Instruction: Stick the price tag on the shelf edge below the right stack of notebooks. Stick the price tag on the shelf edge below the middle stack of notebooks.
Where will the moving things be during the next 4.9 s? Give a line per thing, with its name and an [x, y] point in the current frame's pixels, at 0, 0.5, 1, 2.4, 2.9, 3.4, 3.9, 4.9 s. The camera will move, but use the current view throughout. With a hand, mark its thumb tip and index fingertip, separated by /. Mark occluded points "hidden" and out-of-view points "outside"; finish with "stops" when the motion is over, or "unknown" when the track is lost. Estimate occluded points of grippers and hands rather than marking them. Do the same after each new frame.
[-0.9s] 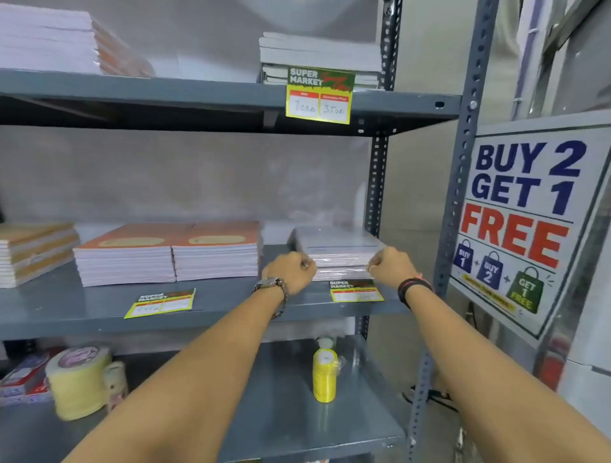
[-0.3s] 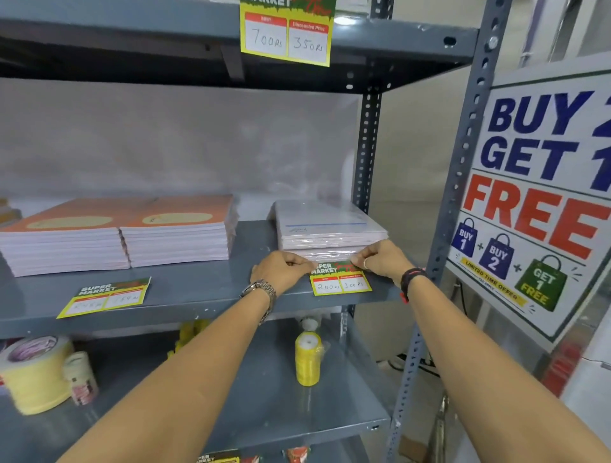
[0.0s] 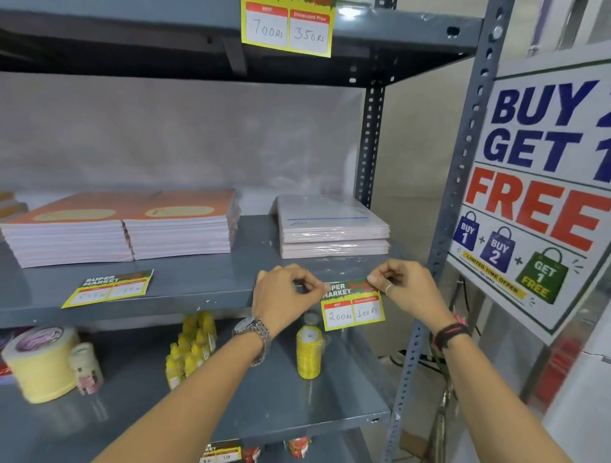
yellow and green price tag: [110, 288] [110, 288] [110, 288] [110, 288] [146, 285] [125, 318] stops
left hand: [330, 284]/[319, 289] [330, 284]/[319, 288] [329, 286]/[321, 280] [143, 260]/[152, 246] [86, 280]/[95, 280] [71, 306]/[72, 304] [77, 310]/[78, 307] [93, 306]/[112, 273]
right hand: [369, 278]/[370, 282] [374, 283]/[373, 284] [364, 284]/[376, 272] [245, 272]/[243, 251] [136, 270]/[145, 276] [130, 298]/[140, 301] [137, 303]/[141, 306] [111, 305]/[144, 273]

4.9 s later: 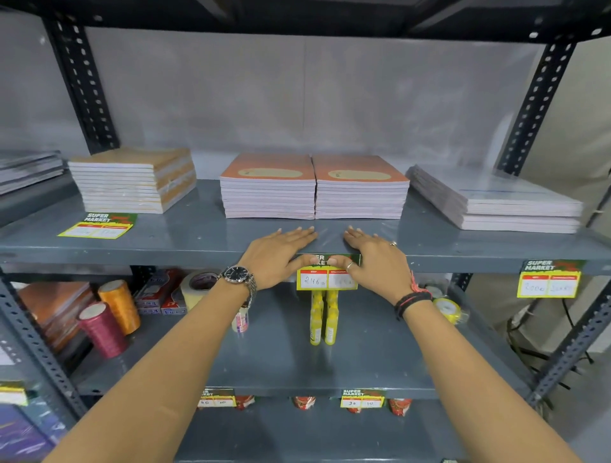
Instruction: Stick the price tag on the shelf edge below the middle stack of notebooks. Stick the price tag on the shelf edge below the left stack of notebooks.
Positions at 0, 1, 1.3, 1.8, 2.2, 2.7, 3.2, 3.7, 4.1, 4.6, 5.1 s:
yellow and green price tag: [99, 225] [99, 225] [99, 225] [99, 225] [103, 225] [58, 267] [65, 271] [65, 271] [75, 270] stops
left hand: [315, 257]/[318, 228] [319, 265]/[318, 232] [293, 251]/[298, 232] [97, 204]/[92, 199] [82, 213]/[94, 213] [39, 243]/[38, 248] [46, 255]/[39, 257] [48, 253]/[39, 255] [55, 251]/[80, 227] [57, 246]/[79, 229] [65, 263]/[74, 232]
right hand: [331, 257]/[343, 231] [339, 267]/[344, 236] [352, 274]/[342, 238] [153, 228]/[173, 211] [123, 212]/[135, 217] [96, 247]/[100, 247] [101, 256]/[102, 252] [100, 255]/[98, 254] [62, 254]/[111, 222] [99, 249]/[97, 229] [95, 266]/[96, 232]

